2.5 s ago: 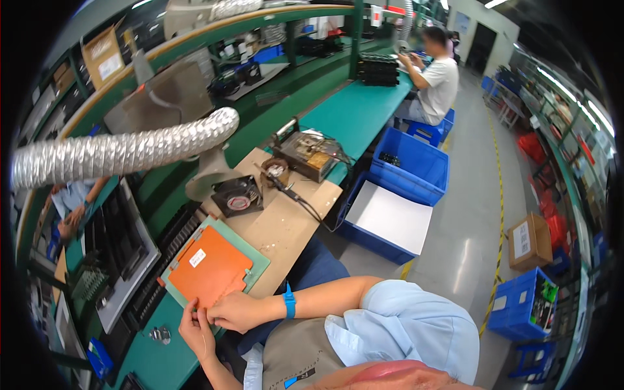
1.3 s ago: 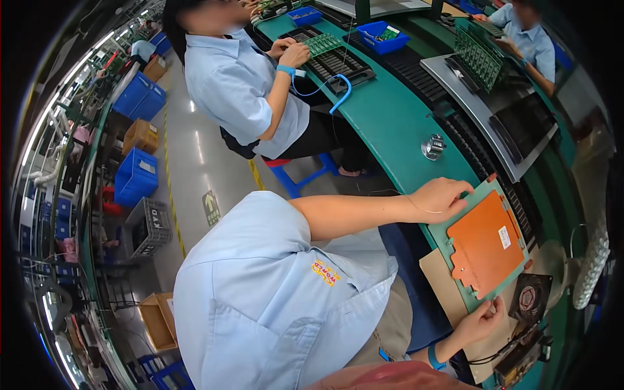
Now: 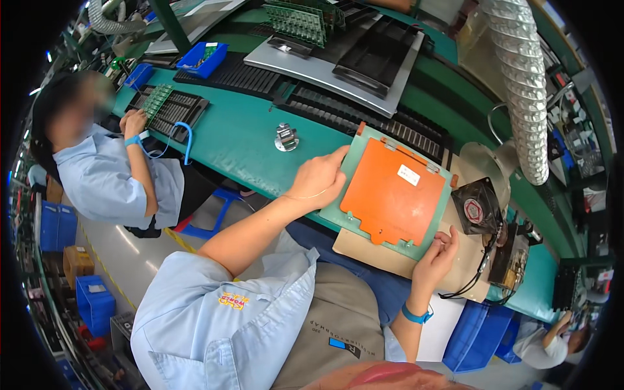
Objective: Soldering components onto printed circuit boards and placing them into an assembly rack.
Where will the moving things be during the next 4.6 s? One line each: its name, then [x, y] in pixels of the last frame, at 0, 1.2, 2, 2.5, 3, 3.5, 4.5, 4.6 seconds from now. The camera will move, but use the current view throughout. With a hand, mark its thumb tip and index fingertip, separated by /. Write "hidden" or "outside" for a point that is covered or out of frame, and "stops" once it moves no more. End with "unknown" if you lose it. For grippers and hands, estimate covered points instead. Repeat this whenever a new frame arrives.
green PCB fixture with orange lid: [390, 191] [390, 196] [390, 240] [397, 220] [395, 198] [390, 202] [398, 202] [398, 202]
thin silver solder wire: [312, 196] [299, 193] [259, 287] [278, 235] [290, 239] [291, 242] [369, 273] [373, 268]
left hand: [335, 175]/[346, 153] [344, 180]/[341, 145] [350, 316]/[370, 306] [334, 229]/[346, 191] [336, 227]/[346, 187] [334, 229]/[342, 190] [393, 287]/[396, 278] [393, 283]/[398, 278]
right hand: [438, 243]/[448, 228] [435, 238]/[435, 228] [459, 259]/[442, 225] [454, 235]/[443, 212] [434, 202]/[441, 187] [428, 203]/[442, 186] [401, 276]/[403, 275] [400, 277]/[401, 276]

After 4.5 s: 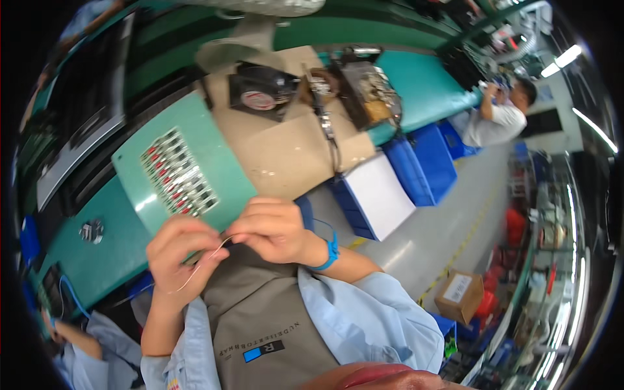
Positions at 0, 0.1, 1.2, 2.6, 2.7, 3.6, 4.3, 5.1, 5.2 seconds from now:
thin silver solder wire: [200, 267] [200, 260] [187, 237] [181, 240] [154, 234] [165, 226] [94, 234] [92, 216] [91, 211]
black-handled soldering iron: [321, 115] [321, 115] [321, 115] [321, 115] [321, 115] [321, 115] [321, 115] [370, 122] [371, 125]
left hand: [234, 253]/[225, 247] [232, 250]/[225, 245] [202, 229]/[199, 225] [191, 239]/[187, 238] [181, 232]/[175, 230] [179, 229]/[173, 225] [91, 243]/[85, 241] [84, 227]/[82, 223] [83, 222]/[81, 217]
right hand: [238, 233]/[236, 231] [238, 234]/[237, 232] [245, 217]/[242, 215] [235, 233]/[236, 234] [238, 228]/[237, 227] [234, 214]/[232, 209] [327, 148]/[312, 137] [391, 158]/[385, 136] [394, 161]/[387, 140]

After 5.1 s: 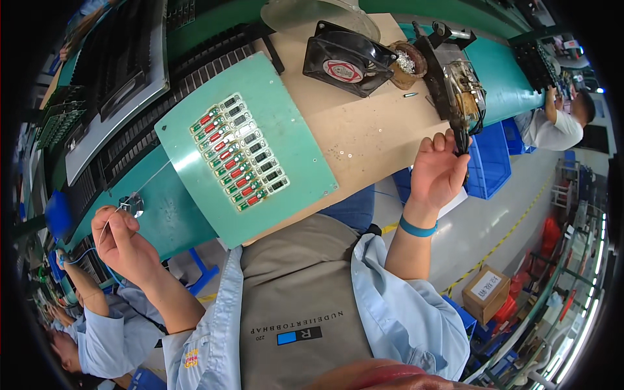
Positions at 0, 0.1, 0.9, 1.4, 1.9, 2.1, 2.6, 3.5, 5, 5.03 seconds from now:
thin silver solder wire: [125, 202] [123, 197] [116, 155] [126, 135] [131, 131] [133, 131] [137, 134] [140, 133] [157, 156] [157, 156]
black-handled soldering iron: [456, 119] [459, 124] [391, 140] [203, 153] [201, 142] [202, 141] [203, 138] stops
left hand: [116, 216]/[113, 212] [114, 210]/[111, 205] [125, 156]/[119, 149] [153, 119]/[150, 117] [160, 119]/[157, 116] [161, 120]/[157, 117] [162, 124]/[158, 119] [162, 125]/[158, 118] [220, 109]/[217, 98] [218, 110]/[215, 99]
right hand: [469, 161]/[467, 135] [472, 166]/[470, 142] [436, 190]/[439, 148] [276, 191]/[286, 159] [271, 185]/[276, 155] stops

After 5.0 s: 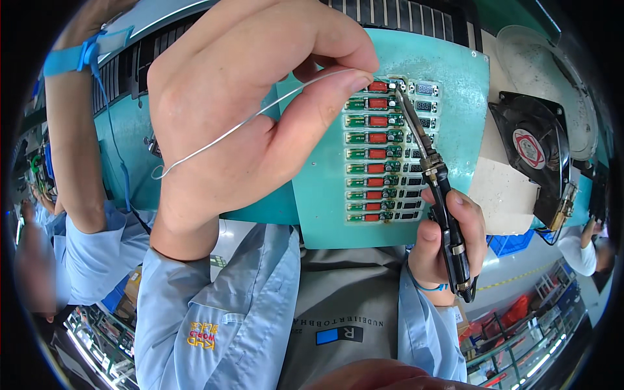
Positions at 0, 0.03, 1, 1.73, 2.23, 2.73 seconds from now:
thin silver solder wire: [278, 101] [277, 102] [286, 111] [291, 114] [292, 110] hidden
black-handled soldering iron: [436, 175] [436, 175] [439, 194] [434, 187] [433, 186] [445, 196]
left hand: [453, 122]/[468, 112] [451, 120]/[466, 110] [352, 97]/[362, 80] [363, 99]/[369, 87] [361, 96]/[368, 83] unknown
right hand: [411, 221]/[445, 195] [411, 222]/[445, 196] [417, 238]/[450, 218] [412, 227]/[444, 206] [412, 228]/[444, 207] [419, 242]/[453, 222]

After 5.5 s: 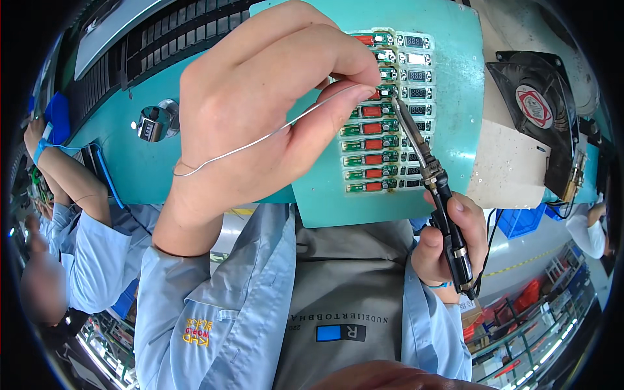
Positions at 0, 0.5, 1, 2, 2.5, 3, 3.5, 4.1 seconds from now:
thin silver solder wire: hidden hidden [291, 115] [294, 139] [294, 140] [294, 141] [292, 137] [298, 135]
black-handled soldering iron: [436, 182] [434, 180] [441, 186] [432, 193] [433, 192] [441, 203] [436, 200] [433, 195]
right hand: [415, 229]/[447, 202] [415, 229]/[445, 202] [419, 235]/[452, 208] [413, 237]/[443, 214] [415, 240]/[445, 215] [420, 254]/[453, 229] [415, 249]/[450, 223] [416, 243]/[448, 217]

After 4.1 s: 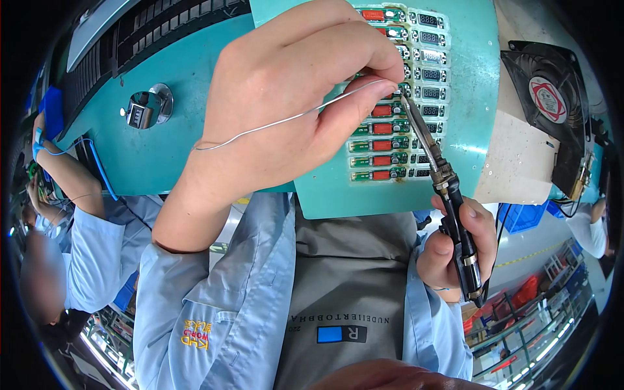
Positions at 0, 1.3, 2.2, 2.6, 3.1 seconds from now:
thin silver solder wire: [302, 114] [271, 165] [423, 214] [381, 207] [274, 143]
black-handled soldering iron: [446, 185] [567, 187] [505, 232] [498, 198] [502, 205]
left hand: [371, 81]/[385, 68] [337, 136]/[348, 135] [436, 237]/[446, 242] [416, 232]/[425, 231] [321, 151]/[323, 143]
right hand: [427, 236]/[460, 210] [557, 202]/[567, 194] [466, 259]/[488, 257] [450, 220]/[478, 229] [488, 263]/[515, 228]

